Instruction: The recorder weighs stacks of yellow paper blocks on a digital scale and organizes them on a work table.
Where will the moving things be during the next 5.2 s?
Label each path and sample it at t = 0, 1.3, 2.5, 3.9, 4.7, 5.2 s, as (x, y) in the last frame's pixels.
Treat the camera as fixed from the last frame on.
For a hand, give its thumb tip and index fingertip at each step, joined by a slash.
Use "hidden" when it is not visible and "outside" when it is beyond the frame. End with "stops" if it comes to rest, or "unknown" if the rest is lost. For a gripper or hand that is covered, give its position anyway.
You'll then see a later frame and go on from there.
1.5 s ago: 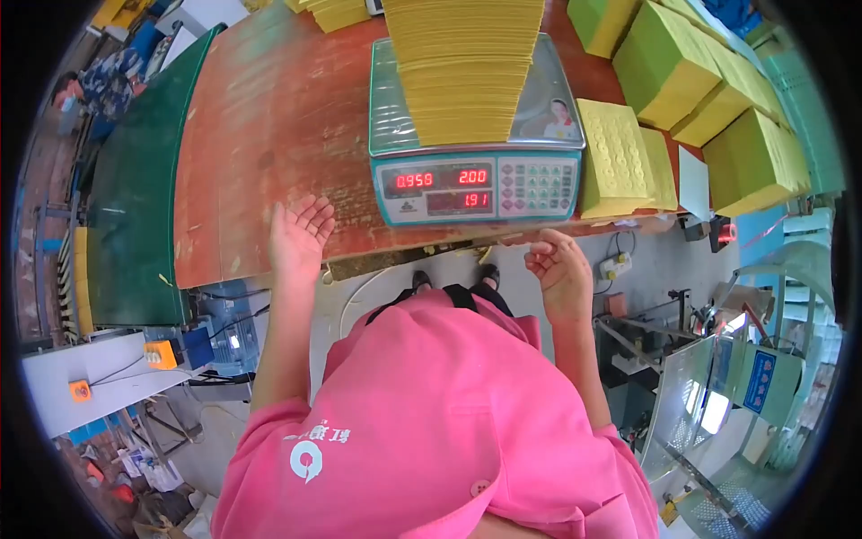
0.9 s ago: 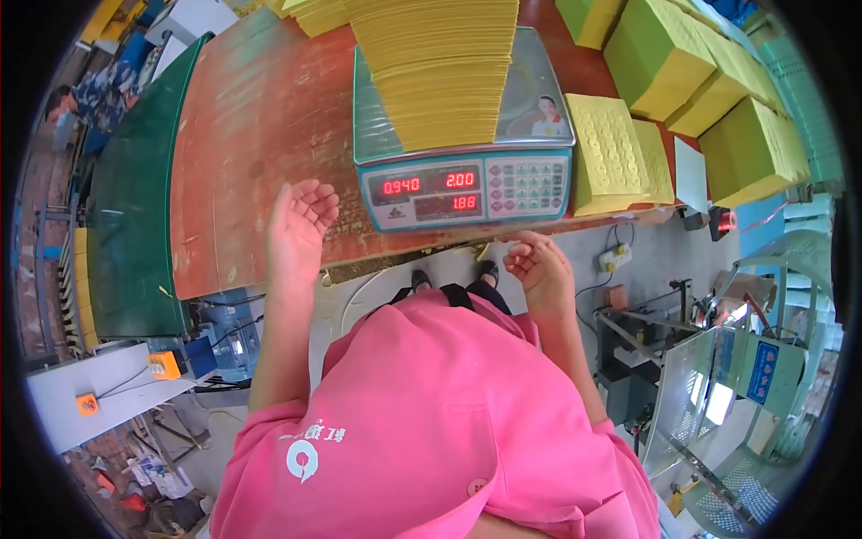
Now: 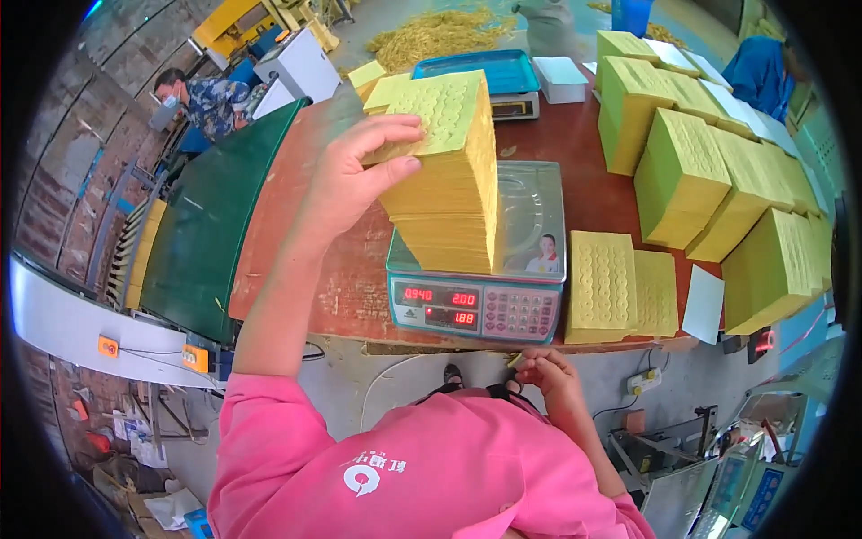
few yellow paper sheets: (434, 110) (606, 305) (605, 279) hidden hidden hidden
few yellow paper sheets: hidden hidden hidden (514, 215) (610, 281) (606, 280)
left hand: (411, 169)/(420, 139) (548, 382)/(569, 348) (383, 314)/(389, 300) (495, 292)/(501, 289) (427, 353)/(433, 348) (390, 332)/(398, 327)
right hand: (540, 359)/(528, 355) (636, 321)/(635, 289) (634, 274)/(645, 240) (625, 291)/(597, 265) (632, 283)/(635, 251) (639, 285)/(652, 250)

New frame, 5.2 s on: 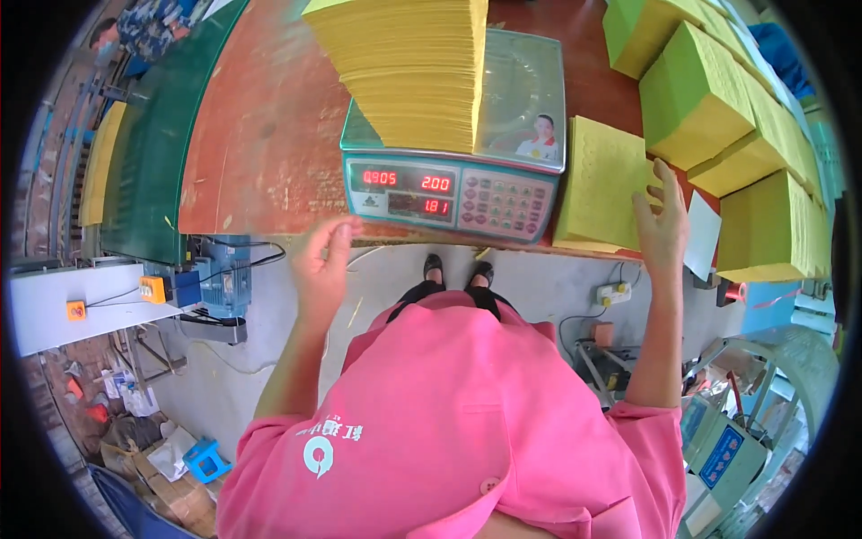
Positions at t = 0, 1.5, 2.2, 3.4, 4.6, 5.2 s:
tall yellow paper stack: (411, 70) (411, 70) (418, 34) (641, 155) (740, 226) (740, 226)
light blue paper sheet: (703, 234) (718, 221) (573, 47) stops
left hand: (345, 227)/(355, 220) (268, 3)/(306, 10) outside (554, 13)/(574, 46) (626, 131)/(595, 91) (593, 207)/(600, 155)
right hand: (643, 198)/(661, 163) (728, 264)/(726, 267) (506, 20)/(488, 20) (677, 271)/(663, 230) (633, 304)/(625, 295) (629, 273)/(649, 244)

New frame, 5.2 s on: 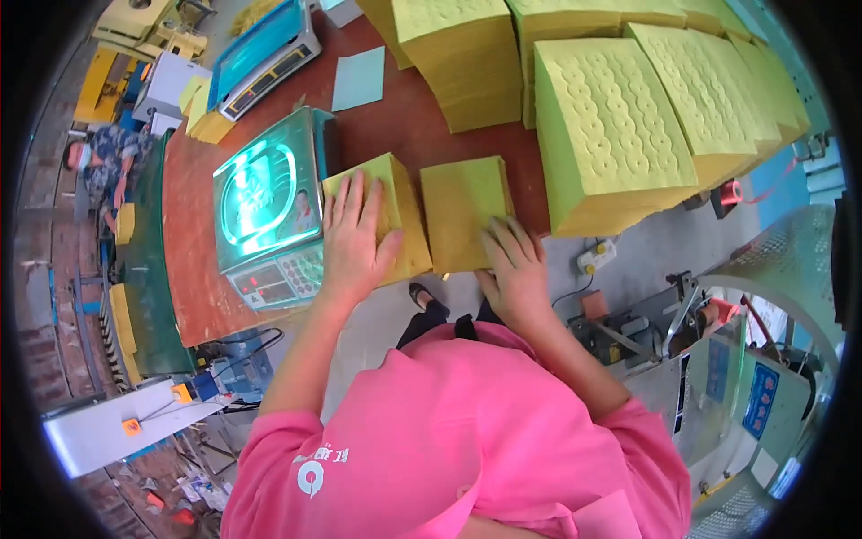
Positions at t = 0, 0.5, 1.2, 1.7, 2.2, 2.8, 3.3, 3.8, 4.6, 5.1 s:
yellow paper block: (380, 220) (380, 220) (380, 220) (380, 220) (380, 220) (380, 220) (380, 220) (419, 299) (180, 307) (207, 283)
left hand: (395, 237)/(374, 188) (422, 233)/(388, 185) (199, 243)/(209, 233) (210, 113)/(215, 114) (219, 117)/(226, 121) (199, 210)/(205, 200) (325, 241)/(316, 190) (412, 286)/(403, 240) (172, 325)/(174, 309) (190, 291)/(205, 277)
right hand: (486, 273)/(490, 235) (524, 252)/(519, 251) (457, 313)/(456, 306) (393, 281)/(395, 274) (351, 257)/(355, 252) (332, 305)/(337, 301) (451, 284)/(447, 273) (472, 304)/(453, 290) (190, 314)/(198, 277) (221, 271)/(232, 261)

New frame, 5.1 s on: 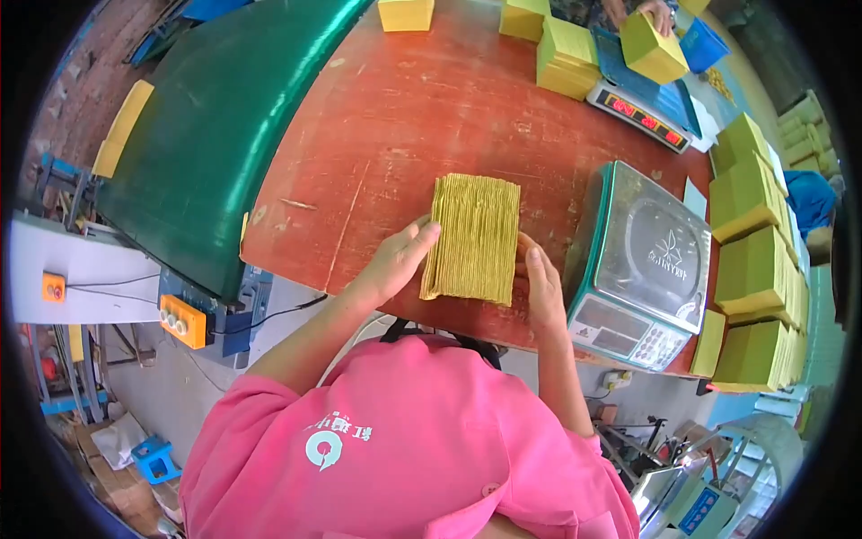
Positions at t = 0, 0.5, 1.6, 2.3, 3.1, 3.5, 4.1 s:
yellow paper block: (471, 239) (464, 205) (692, 264) (672, 258) stops
yellow paper block: (524, 16) (524, 16) (524, 16) (524, 16) (517, 14) (497, 53) (443, 282)
left hand: (434, 226)/(446, 217) (451, 270)/(439, 210) (659, 250)/(672, 256) (493, 132)/(488, 142) (538, 14)/outside (507, 62)/(514, 32) (416, 339)/(449, 283)
right hand: (525, 251)/(512, 238) (504, 252)/(506, 215) (695, 314)/(719, 285) (577, 289)/(586, 255) (472, 294)/(476, 268) (479, 288)/(485, 262) (480, 276)/(486, 237)

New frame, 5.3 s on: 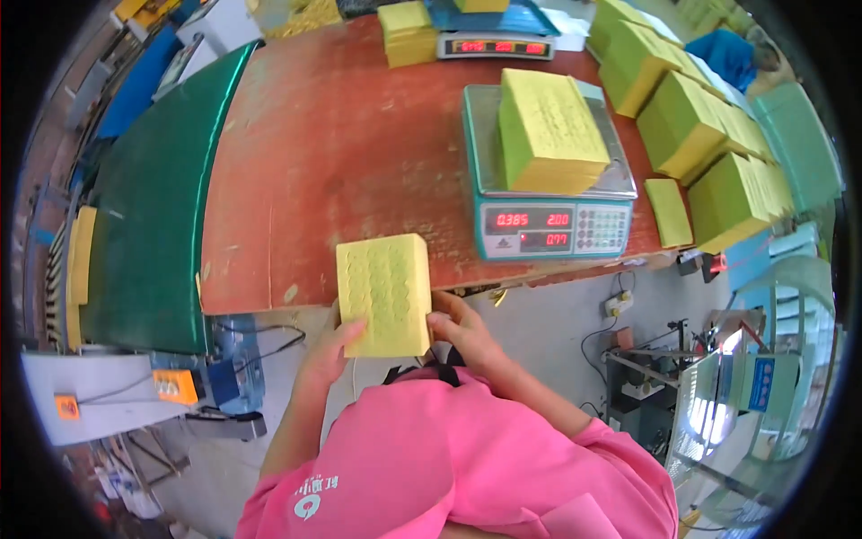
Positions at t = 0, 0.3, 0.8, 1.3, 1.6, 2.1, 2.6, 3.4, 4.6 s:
yellow paper block: (550, 131) (550, 131) (550, 131) (550, 131) (543, 161) (543, 138) (569, 135) stops
yellow paper block: (385, 295) (437, 206) (577, 86) (544, 84) (546, 79) (548, 67) (589, 81) stops
left hand: (362, 319)/(366, 296) (396, 248)/(396, 209) (574, 67)/(548, 85) (488, 63)/(489, 76) (515, 71)/(532, 74) (496, 69)/(498, 72) (462, 82)/(462, 85) (351, 240)/(361, 239) (610, 252)/(606, 245)
right hand: (434, 312)/(433, 294) (515, 239)/(499, 215) (621, 105)/(595, 110) (625, 111)/(595, 106) (593, 94)/(566, 92) (603, 70)/(566, 64) (634, 121)/(616, 108) (688, 397)/(727, 434) (669, 231)/(686, 224)

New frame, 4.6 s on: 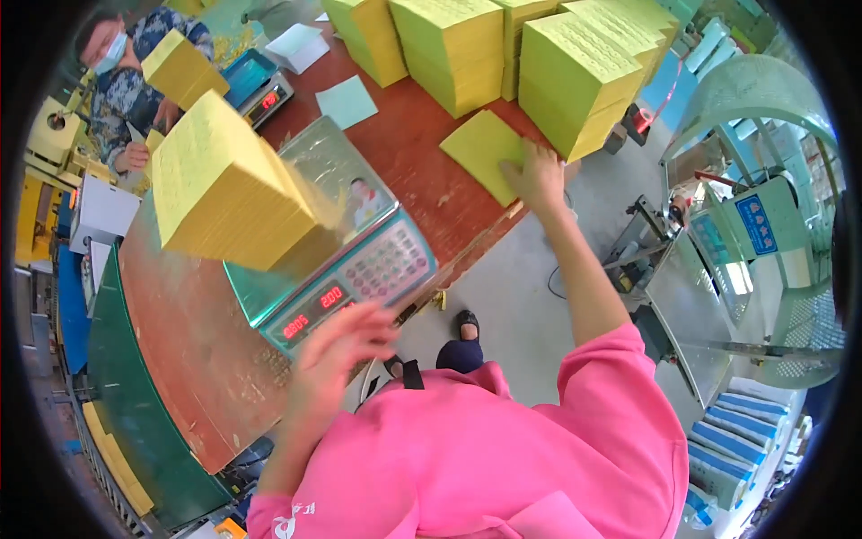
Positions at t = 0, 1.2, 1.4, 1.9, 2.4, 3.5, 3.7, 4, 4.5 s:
thin yellow paper stack: (488, 155) (474, 162) (463, 149) (400, 133) (175, 143) (179, 165) stops
left hand: (349, 334)/(368, 303) (454, 175)/(440, 141) (447, 165)/(441, 144) (359, 198)/(368, 176) (147, 176)/(160, 190) (173, 343)/(173, 341) (248, 389)/(226, 389) (255, 397)/(233, 394) (253, 395)/(232, 393)
right hand: (503, 166)/(523, 139) (493, 171)/(500, 132) (488, 169)/(488, 141) (453, 143)/(425, 120) (201, 100)/(214, 116) (398, 92)/(390, 97) (474, 159)/(470, 147) (478, 174)/(472, 158) (474, 172)/(467, 156)

